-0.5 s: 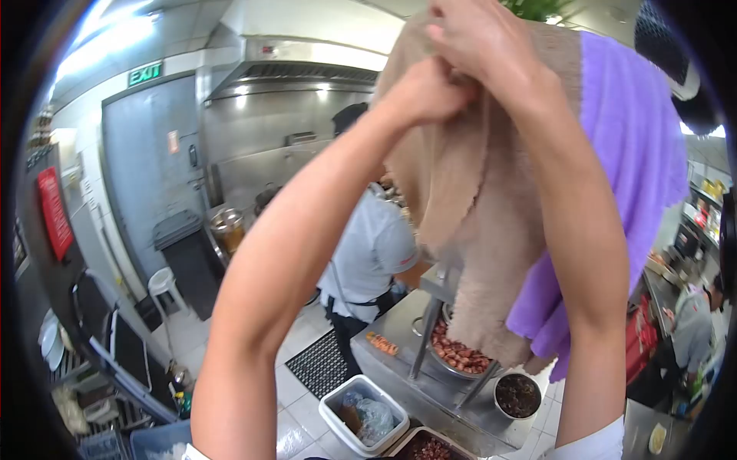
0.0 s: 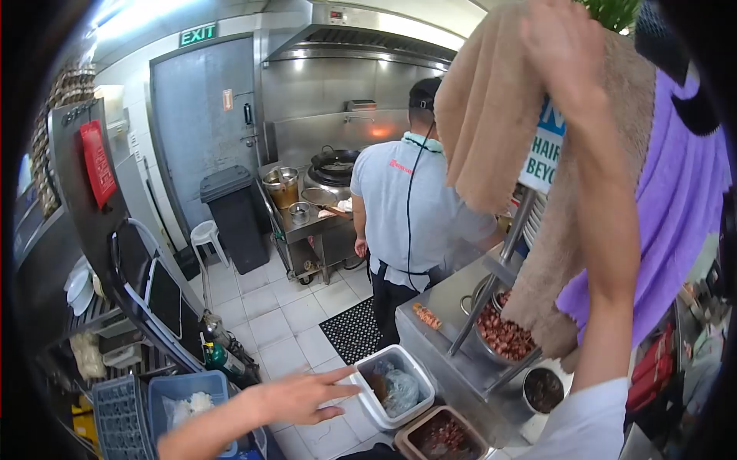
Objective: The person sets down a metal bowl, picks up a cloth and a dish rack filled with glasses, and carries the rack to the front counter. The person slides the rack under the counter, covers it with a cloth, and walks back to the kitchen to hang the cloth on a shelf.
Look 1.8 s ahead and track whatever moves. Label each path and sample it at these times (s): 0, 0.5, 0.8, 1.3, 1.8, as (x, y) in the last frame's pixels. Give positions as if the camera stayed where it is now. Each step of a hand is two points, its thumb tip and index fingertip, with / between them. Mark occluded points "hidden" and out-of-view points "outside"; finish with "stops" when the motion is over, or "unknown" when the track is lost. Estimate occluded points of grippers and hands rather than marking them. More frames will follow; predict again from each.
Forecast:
brown cloth: (489, 113) (383, 205) hidden hidden hidden
left hand: (340, 409)/(356, 389) outside outside unknown
right hand: (536, 21)/(542, 12) (265, 444)/(259, 428) outside outside unknown

